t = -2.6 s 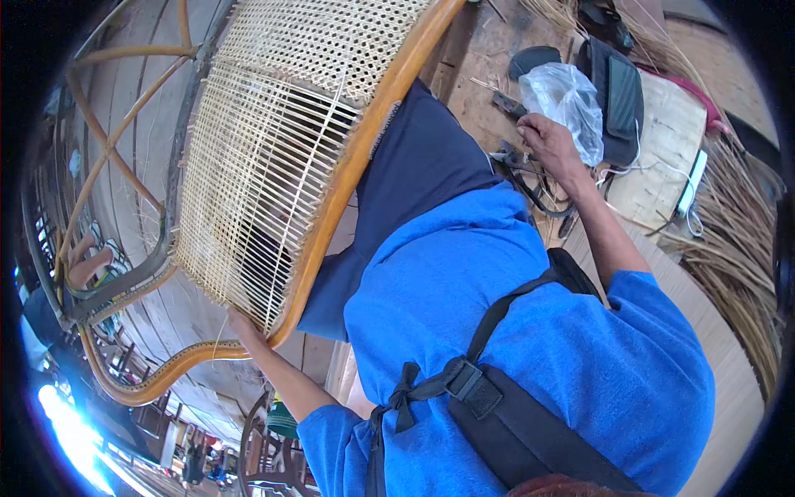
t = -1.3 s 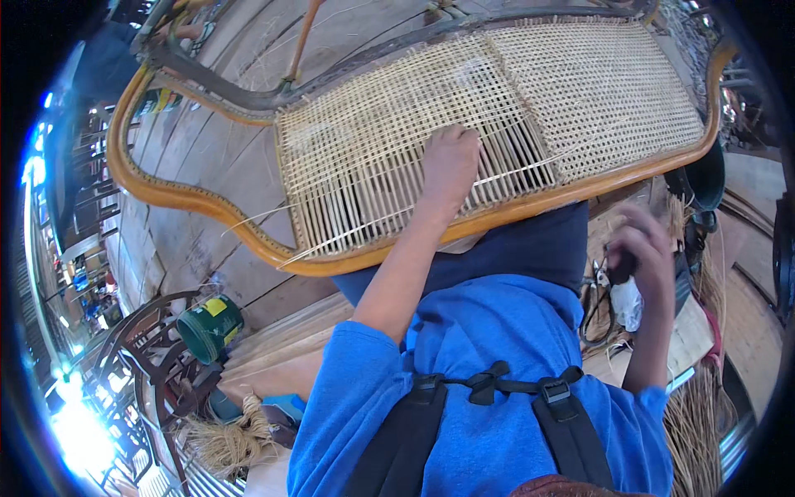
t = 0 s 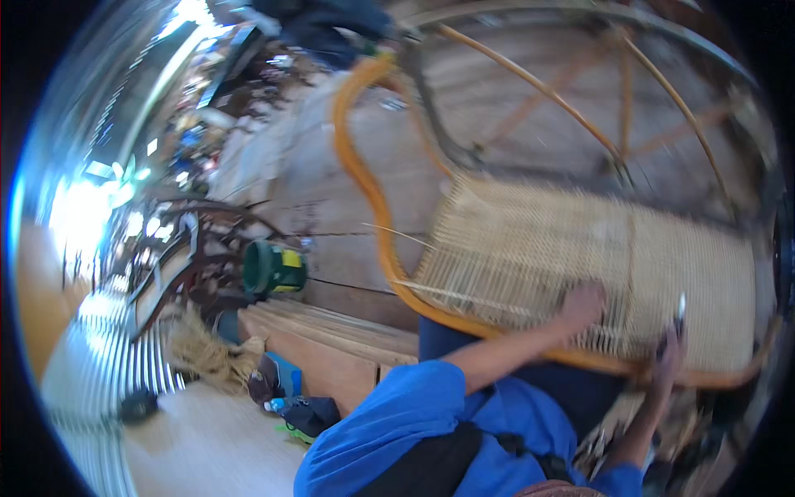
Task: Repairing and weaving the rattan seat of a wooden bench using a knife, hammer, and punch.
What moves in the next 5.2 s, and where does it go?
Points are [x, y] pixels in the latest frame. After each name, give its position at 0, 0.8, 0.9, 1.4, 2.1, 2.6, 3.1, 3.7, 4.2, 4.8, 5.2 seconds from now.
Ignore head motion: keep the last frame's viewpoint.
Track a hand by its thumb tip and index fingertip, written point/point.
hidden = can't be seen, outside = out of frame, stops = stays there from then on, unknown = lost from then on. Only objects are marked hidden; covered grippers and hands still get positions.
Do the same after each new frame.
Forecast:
small knife with black handle: [678, 323] [621, 312] [622, 312] [624, 311] [630, 313] [631, 314] [650, 305] [641, 309] [663, 303] [623, 301] [624, 303]
thin rattan strand: hidden [515, 267] [517, 265] [518, 264] [526, 266] [530, 266] [531, 268] [538, 267] [535, 265] [535, 265] [532, 259]
left hand: [597, 307]/[596, 298] [604, 293]/[602, 286] [601, 291]/[603, 285] [606, 288]/[603, 286] [614, 288]/[610, 287] [616, 290]/[616, 288] [622, 313]/[626, 291] [621, 316]/[626, 292] [588, 318]/[594, 294] [592, 325]/[589, 300] [596, 321]/[588, 295]
right hand: [671, 327]/[676, 314] [622, 326]/[626, 332] [621, 324]/[626, 330] [625, 319]/[627, 324] [630, 321]/[632, 326] [631, 323]/[636, 325] [646, 318]/[655, 307] [644, 318]/[646, 308] [659, 321]/[664, 318] [630, 307]/[639, 304] [633, 304]/[641, 306]

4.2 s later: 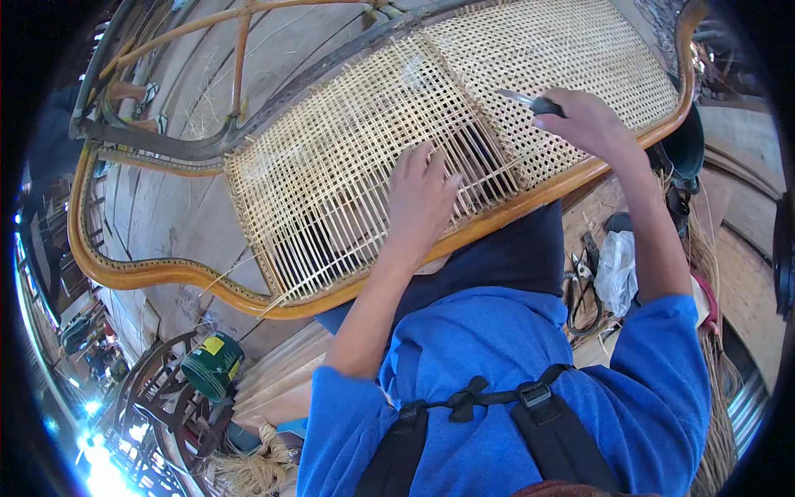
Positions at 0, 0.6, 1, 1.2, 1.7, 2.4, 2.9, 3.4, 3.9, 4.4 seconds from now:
small knife with black handle: [534, 103] [481, 136] [485, 136] [474, 124] [483, 133] [462, 129] [462, 135] [483, 124] [487, 149] [483, 159]
left hand: [456, 182]/[441, 154] [468, 183]/[443, 161] [469, 175]/[437, 156] [461, 170]/[436, 154] [454, 174]/[432, 158] [418, 155]/[415, 152] [419, 157]/[416, 153] [442, 148]/[408, 123] [435, 145]/[413, 118] [481, 236]/[472, 210]
right hand: [545, 125]/[548, 116] [494, 137]/[504, 125] [495, 130]/[508, 124] [492, 129]/[502, 122] [498, 135]/[509, 126] [461, 126]/[476, 118] [462, 123]/[479, 120] [498, 123]/[498, 114] [498, 137]/[513, 132] [480, 119]/[489, 118]

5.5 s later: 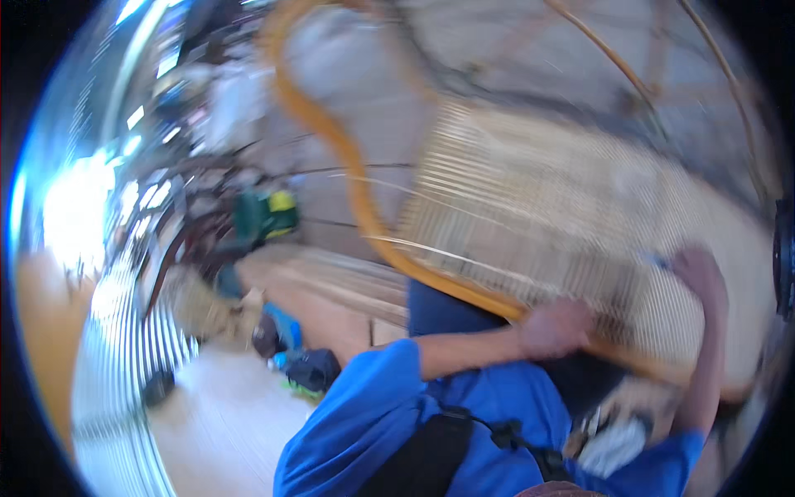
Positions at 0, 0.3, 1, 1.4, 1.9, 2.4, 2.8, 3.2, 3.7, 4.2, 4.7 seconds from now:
small knife with black handle: [661, 261] [681, 222] [624, 240] [647, 272] [619, 324] [607, 244] [570, 293] [589, 250] [586, 247] [584, 233] [585, 309]
thin rattan strand: [506, 207] [506, 207] [514, 209] [518, 210] [508, 204] [502, 216] [500, 224] [514, 214] [503, 218] stops
left hand: [581, 339]/[585, 326] [575, 325]/[582, 306] [424, 188]/[413, 179] [422, 183]/[415, 179] [411, 183]/[404, 174] [405, 186]/[403, 190] [409, 192]/[407, 195] [416, 184]/[414, 191] [415, 185]/[413, 189] [406, 192]/[399, 191] [529, 271]/[542, 267]
right hand: [667, 273]/[676, 281] [683, 245]/[684, 230] [628, 262]/[627, 238] [636, 299]/[640, 279] [625, 346]/[621, 335] [614, 254]/[618, 261] [597, 271]/[598, 273] [604, 244]/[601, 248] [595, 259]/[603, 258] [597, 260]/[596, 245] [606, 305]/[607, 301]

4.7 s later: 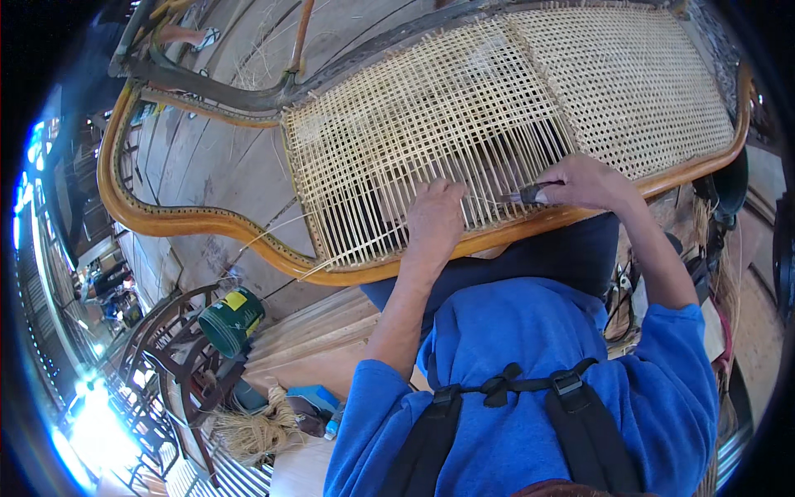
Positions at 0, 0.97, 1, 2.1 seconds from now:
small knife with black handle: [528, 195] [494, 123] [498, 143] [521, 129]
thin rattan strand: [441, 206] [461, 218] [460, 217] [433, 218]
left hand: [452, 202]/[461, 189] [459, 227]/[469, 218] [460, 227]/[469, 218] [493, 179]/[480, 153]
right hand: [544, 177]/[543, 173] [508, 123]/[514, 123] [510, 132]/[514, 132] [528, 112]/[526, 107]

